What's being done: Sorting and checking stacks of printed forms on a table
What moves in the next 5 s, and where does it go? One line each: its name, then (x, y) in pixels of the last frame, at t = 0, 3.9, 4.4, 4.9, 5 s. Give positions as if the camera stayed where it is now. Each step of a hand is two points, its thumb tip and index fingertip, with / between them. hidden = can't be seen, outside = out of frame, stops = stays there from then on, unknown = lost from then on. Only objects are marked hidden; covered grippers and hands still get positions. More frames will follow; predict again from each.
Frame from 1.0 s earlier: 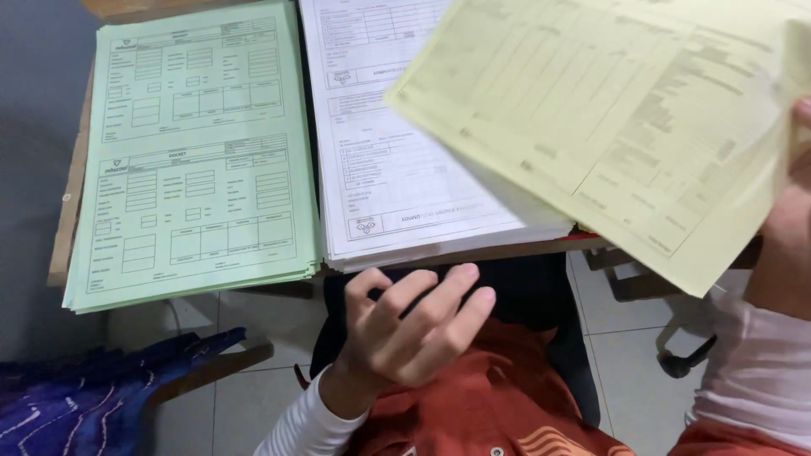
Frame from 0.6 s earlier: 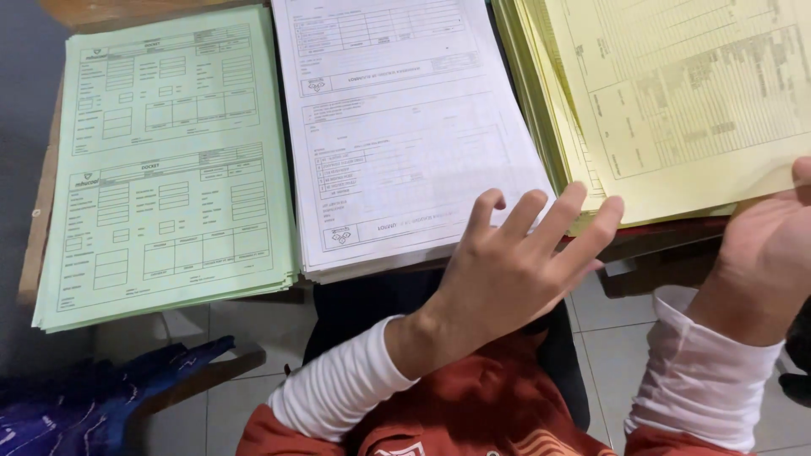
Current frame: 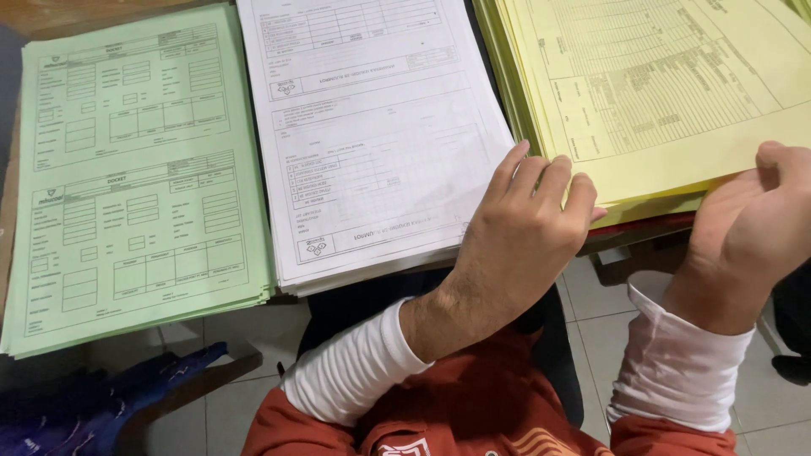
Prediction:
yellow printed form sheet: (659, 70) (384, 126) stops
pale blue-green grid form sheet: hidden hidden hidden (450, 123) (414, 139)
left hand: (609, 205)/(567, 193) (598, 234)/(577, 149) (290, 161)/(135, 97) (216, 195)/(191, 153) (198, 200)/(167, 162)

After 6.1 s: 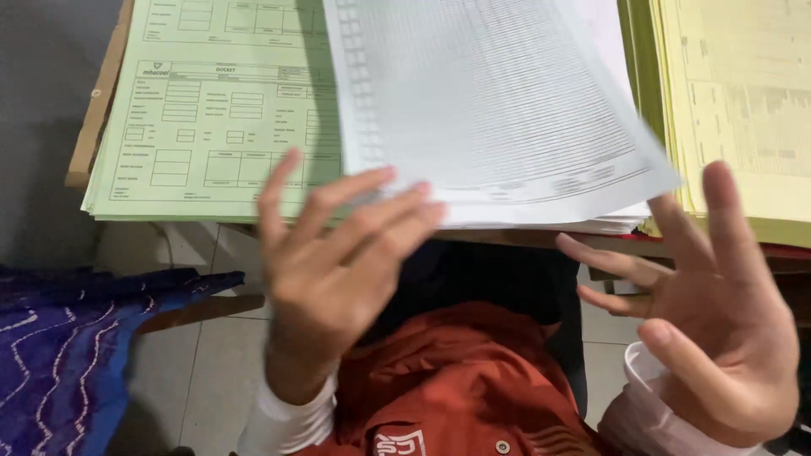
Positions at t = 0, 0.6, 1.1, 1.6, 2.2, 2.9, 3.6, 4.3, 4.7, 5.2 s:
pale blue-green grid form sheet: (488, 82) (239, 108) (105, 137) (105, 137) (105, 137) (131, 126) (152, 139) stops
thick stack of white forms: (615, 114) (615, 114) (615, 114) (372, 96) (373, 100) (373, 106) (383, 107) stops
left hand: (414, 208)/(426, 209) (121, 228)/(146, 224) (188, 262)/(171, 236) (239, 278)/(221, 215) (232, 225)/(216, 174) (168, 172)/(140, 133) (272, 232)/(227, 167) (325, 204)/(278, 141) (331, 198)/(275, 138) (323, 204)/(280, 148)
right hand: (643, 319)/(717, 170) (445, 241)/(453, 194) (340, 210)/(337, 187) (324, 172)/(330, 151) (327, 187)/(331, 166) (303, 194)/(332, 160) (311, 170)/(355, 156) (312, 169)/(357, 158) (310, 170)/(356, 159) (315, 168)/(360, 164)

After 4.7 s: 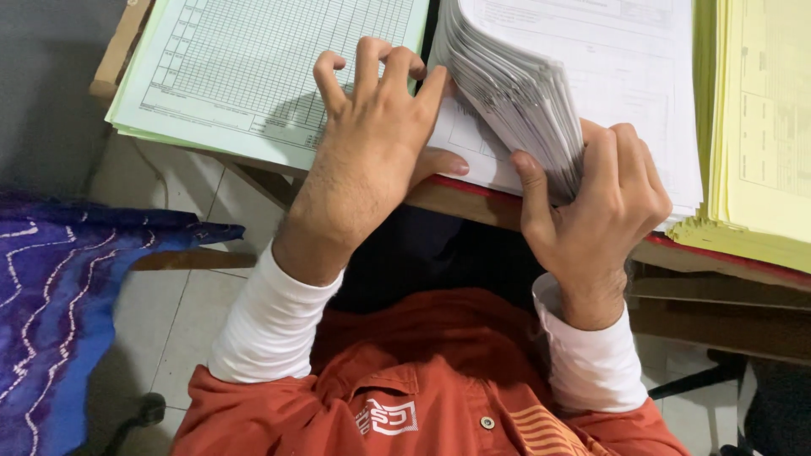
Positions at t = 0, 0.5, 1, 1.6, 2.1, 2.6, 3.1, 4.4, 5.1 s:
left hand: (478, 178)/(431, 90) (471, 184)/(436, 104) (446, 190)/(436, 105) (451, 165)/(437, 102) (450, 180)/(437, 99) (456, 175)/(437, 102) (462, 162)/(432, 103) (450, 184)/(448, 88) (445, 187)/(421, 99)
right hand: (524, 147)/(571, 146) (525, 146)/(573, 152) (527, 149)/(575, 155) (522, 149)/(575, 157) (519, 150)/(574, 163) (518, 149)/(578, 163) (519, 149)/(577, 164) (509, 141)/(572, 145) (511, 146)/(572, 152)

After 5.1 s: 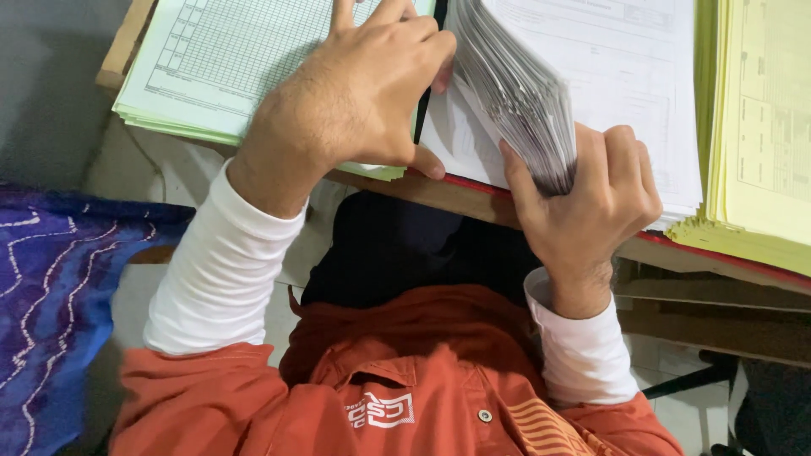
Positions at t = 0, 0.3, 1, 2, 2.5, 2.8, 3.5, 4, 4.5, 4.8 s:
thick stack of white forms: (570, 79) (571, 78) (570, 71) (568, 76) (569, 80) (572, 76) (577, 76) (587, 64) (599, 66) (595, 71)
left hand: (445, 177)/(423, 89) (445, 178)/(423, 86) (452, 174)/(428, 79) (476, 147)/(496, 54) (458, 202)/(438, 148) (506, 250)/(482, 156) (531, 249)/(504, 160) (528, 239)/(512, 159) (520, 238)/(528, 159) (521, 236)/(532, 157)
right hand: (511, 137)/(571, 144) (508, 140)/(571, 145) (508, 141)/(568, 144) (491, 151)/(556, 133) (519, 121)/(589, 155) (519, 121)/(590, 157) (519, 122)/(587, 154) (521, 124)/(586, 150) (537, 132)/(584, 145) (536, 128)/(585, 142)

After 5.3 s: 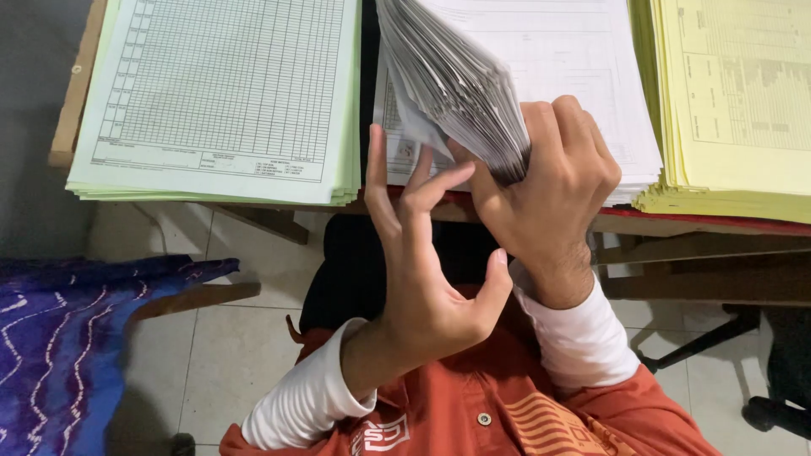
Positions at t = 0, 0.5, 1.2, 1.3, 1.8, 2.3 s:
left hand: (496, 257)/(469, 175) (489, 252)/(413, 139) (498, 270)/(422, 142) (504, 251)/(444, 151) (497, 239)/(446, 161) (499, 239)/(449, 161)
right hand: (469, 135)/(523, 144) (455, 131)/(521, 142) (465, 138)/(516, 141) (466, 136)/(524, 148) (454, 142)/(511, 136) (454, 141)/(513, 135)

